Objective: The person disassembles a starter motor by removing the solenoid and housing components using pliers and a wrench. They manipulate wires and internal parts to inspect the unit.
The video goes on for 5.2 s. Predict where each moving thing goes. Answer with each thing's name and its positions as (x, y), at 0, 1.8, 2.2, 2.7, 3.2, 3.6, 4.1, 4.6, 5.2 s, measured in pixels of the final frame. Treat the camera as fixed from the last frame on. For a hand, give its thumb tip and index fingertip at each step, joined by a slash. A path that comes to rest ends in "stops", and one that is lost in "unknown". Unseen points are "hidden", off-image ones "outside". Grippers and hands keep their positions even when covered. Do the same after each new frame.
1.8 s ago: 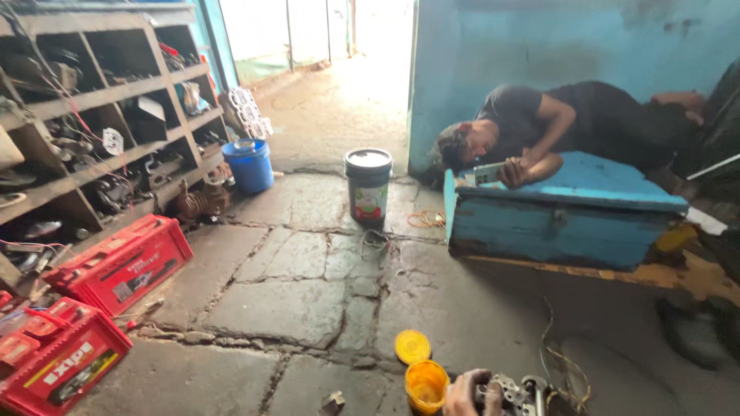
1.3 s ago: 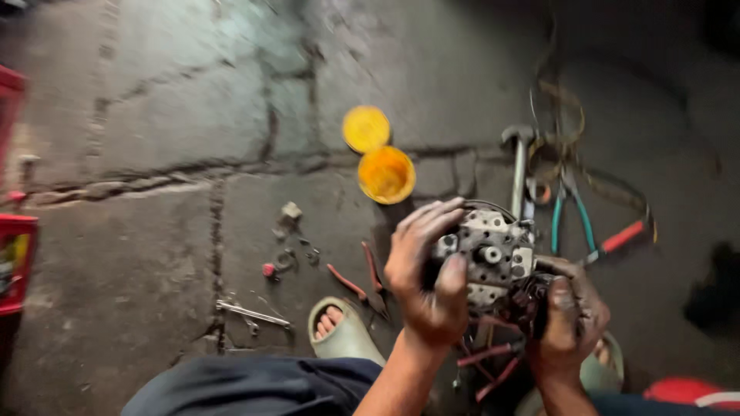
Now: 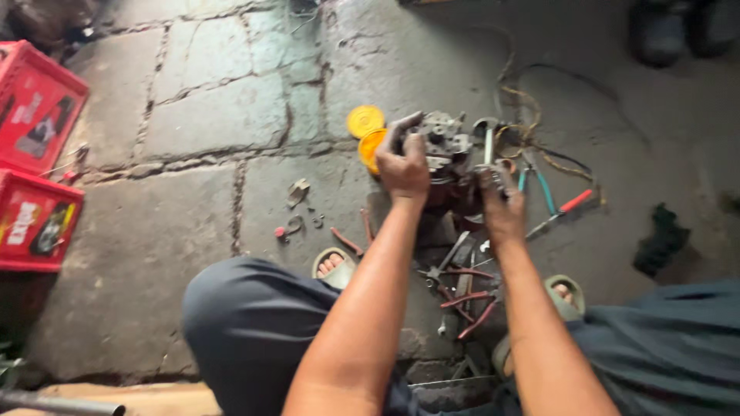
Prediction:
red starter motor with solenoid: (449, 168) (414, 170) (414, 170) (415, 156) (419, 156) (422, 158) stops
red-handled combination pliers: (481, 314) (480, 298) (493, 307) (430, 245) (394, 222) (384, 225) (387, 225) (372, 222) (357, 220)
left hand: (415, 135)/(419, 117) (371, 145)/(352, 127) (350, 172)/(337, 152) (376, 175)/(375, 152) (379, 182)/(377, 161) (392, 193)/(388, 167) (391, 194)/(387, 171) (388, 193)/(387, 174) (427, 151)/(423, 118)
right hand: (483, 174)/(480, 172) (469, 292)/(467, 303) (479, 306)/(476, 313) (444, 289)/(425, 251) (417, 271)/(405, 241) (402, 268)/(394, 233) (413, 271)/(407, 232) (407, 274)/(400, 236) (417, 282)/(392, 241)

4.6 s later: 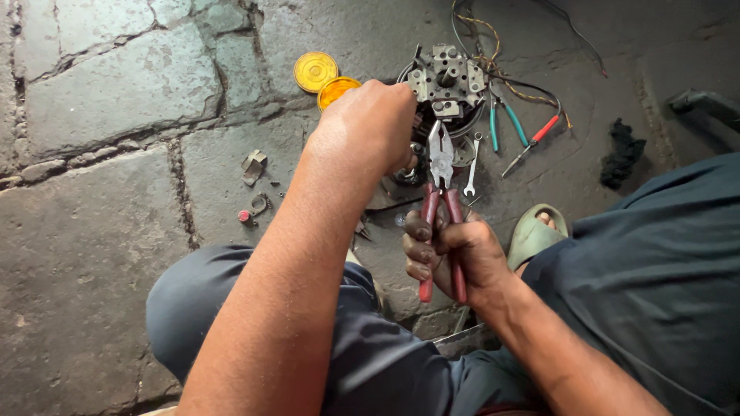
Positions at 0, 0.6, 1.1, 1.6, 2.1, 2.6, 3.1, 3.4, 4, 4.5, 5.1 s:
red starter motor with solenoid: (437, 106) (432, 111) (437, 114) (434, 112) (419, 117) stops
red-handled combination pliers: (441, 202) (433, 206) (449, 205) (444, 214) (441, 209) (443, 208) (435, 211) (429, 211) (458, 238) (451, 278) (451, 278)
left hand: (399, 155)/(392, 131) (442, 95)/(432, 51) (443, 102)/(428, 68) (443, 100)/(432, 66) (364, 73)/(369, 27) (344, 127)/(332, 82) (354, 135)/(340, 96) (359, 135)/(344, 100) (358, 132)/(340, 100) (301, 165)/(275, 113) (314, 146)/(291, 101)
right hand: (444, 251)/(423, 205) (459, 258)/(416, 214) (460, 253)/(448, 219) (458, 263)/(429, 231) (452, 256)/(434, 231) (449, 257)/(447, 240) (438, 253)/(424, 237) (441, 257)/(411, 226) (446, 234)/(447, 243) (368, 233)/(369, 218) (285, 230)/(286, 210)

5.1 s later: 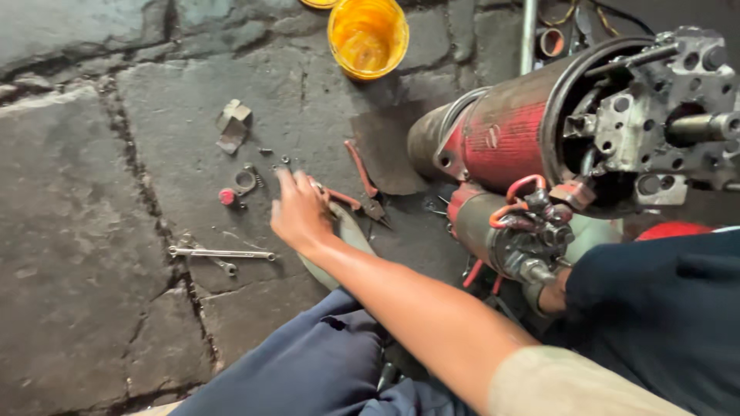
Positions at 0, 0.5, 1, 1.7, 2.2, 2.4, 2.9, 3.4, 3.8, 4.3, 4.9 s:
red starter motor with solenoid: (561, 150) (561, 150) (561, 150) (592, 156) (550, 188) (568, 184) (600, 206) (529, 191) (503, 120) (562, 160) (597, 185)
left hand: (365, 275)/(298, 131) (457, 341)/(366, 165) (452, 313)/(312, 202) (524, 245)/(494, 128) (595, 200)/outside (622, 196)/outside (654, 219)/outside (542, 182)/(466, 44) (449, 95)/(420, 51) (548, 148)/(443, 76) (607, 166)/(554, 24)
right hand: (284, 204)/(284, 177) (482, 206)/(486, 206) (464, 197)/(468, 198) (567, 185)/(569, 180) outside outside outside (694, 249)/(715, 209) (686, 166)/(698, 162) (719, 137)/(730, 118) (662, 207)/(668, 187)

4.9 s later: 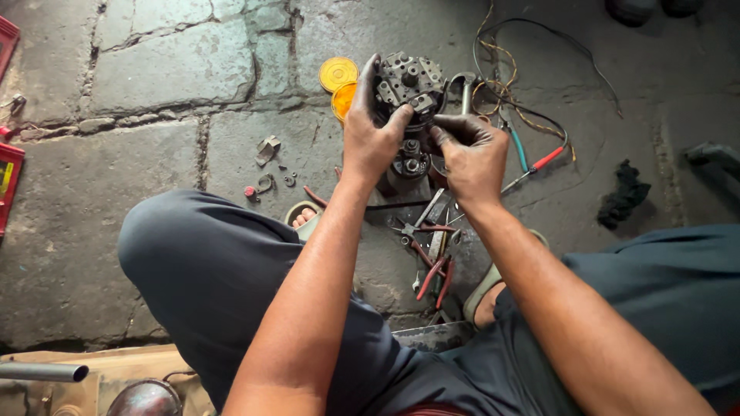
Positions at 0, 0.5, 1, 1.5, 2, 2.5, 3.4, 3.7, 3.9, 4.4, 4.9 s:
red starter motor with solenoid: (407, 118) (410, 116) (404, 110) (407, 113) (407, 116) (385, 102) (381, 94) (374, 85) (370, 82) (362, 100) (360, 84)
red-handled combination pliers: (438, 274) (438, 274) (438, 274) (438, 274) (438, 274) (438, 274) (438, 274) (438, 274) (438, 274) (438, 274) (477, 214)
left hand: (407, 108)/(372, 56) (408, 113)/(374, 57) (401, 120)/(362, 83) (361, 102)/(369, 85) (406, 127)/(360, 83) (359, 94)/(346, 73) (344, 82)/(344, 71) (394, 84)/(337, 72) (388, 90)/(333, 80) (371, 97)/(328, 88) (378, 95)/(332, 86)
right hand: (434, 129)/(433, 120) (432, 123)/(436, 119) (465, 183)/(478, 181) (463, 154)/(459, 162) (452, 91)/(426, 88) (409, 43)/(391, 67) (401, 30)/(381, 55) (400, 24)/(382, 45) (414, 29)/(396, 53) (438, 260)/(460, 254) (482, 219)/(476, 221)

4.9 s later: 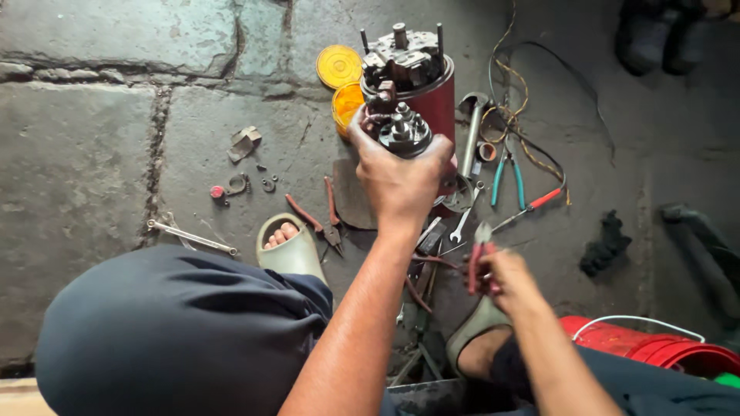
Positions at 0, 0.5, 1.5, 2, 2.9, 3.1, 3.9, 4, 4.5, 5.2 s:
red starter motor with solenoid: (410, 110) (361, 130) (417, 131) (389, 125) (373, 129) (376, 132) (384, 130) stops
red-handled combination pliers: (480, 257) (520, 160) (470, 279) stops
long-nose pliers with dark red handles: (421, 272) (421, 272) (432, 276) (507, 234) (514, 129) (514, 102) (508, 96) (504, 94) (503, 97) (493, 112)
left hand: (438, 134)/(369, 102) (448, 140)/(373, 107) (446, 136)/(374, 104) (451, 131)/(378, 99) (476, 132)/(397, 101) (478, 132)/(399, 99) (481, 135)/(399, 99) (479, 133)/(398, 99) (475, 133)/(395, 102) (481, 130)/(397, 95)
right hand: (481, 260)/(473, 259) (585, 214)/(524, 180) (416, 293)/(428, 259) (535, 253)/(505, 237) (552, 174)/(533, 168) (576, 142)/(563, 117) (564, 88)/(576, 26) (566, 89)/(578, 25) (559, 89)/(602, 53) (548, 102)/(599, 115)

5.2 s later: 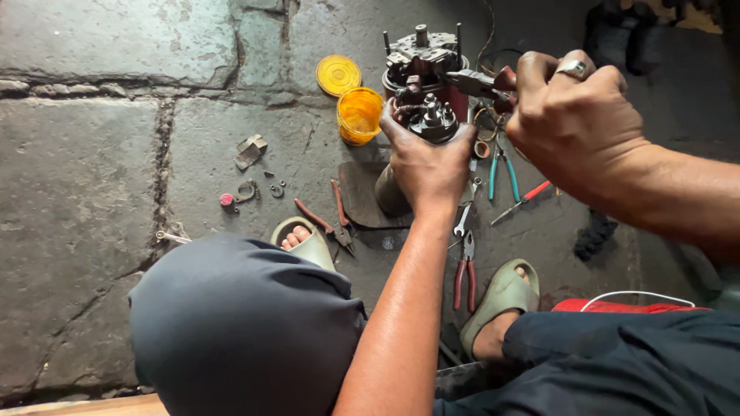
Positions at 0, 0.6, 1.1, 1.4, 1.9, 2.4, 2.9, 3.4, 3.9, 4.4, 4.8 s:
red starter motor with solenoid: (425, 101) (424, 108) (421, 96) (441, 83) (472, 90) (447, 96) (489, 114) (468, 132) (477, 125) stops
long-nose pliers with dark red handles: (495, 88) (485, 78) (555, 132) (474, 238) (466, 246) (470, 237) stops
left hand: (470, 121)/(393, 96) (469, 120)/(390, 99) (459, 120)/(387, 95) (443, 111)/(375, 88) (440, 124)/(373, 100) (444, 122)/(374, 96) (464, 177)/(411, 120) (468, 180)/(386, 117) (489, 111)/(427, 70) (448, 83)/(389, 45) (444, 65)/(386, 28)
right hand: (526, 90)/(569, 98) (533, 75)/(565, 74) (536, 185)/(550, 173) (459, 241)/(473, 246) (447, 243)/(462, 245) (453, 34)/(420, 60) (496, 80)/(456, 78) (473, 127)/(469, 132) (458, 263)/(459, 266) (470, 246)/(470, 242) (452, 265)/(454, 268)

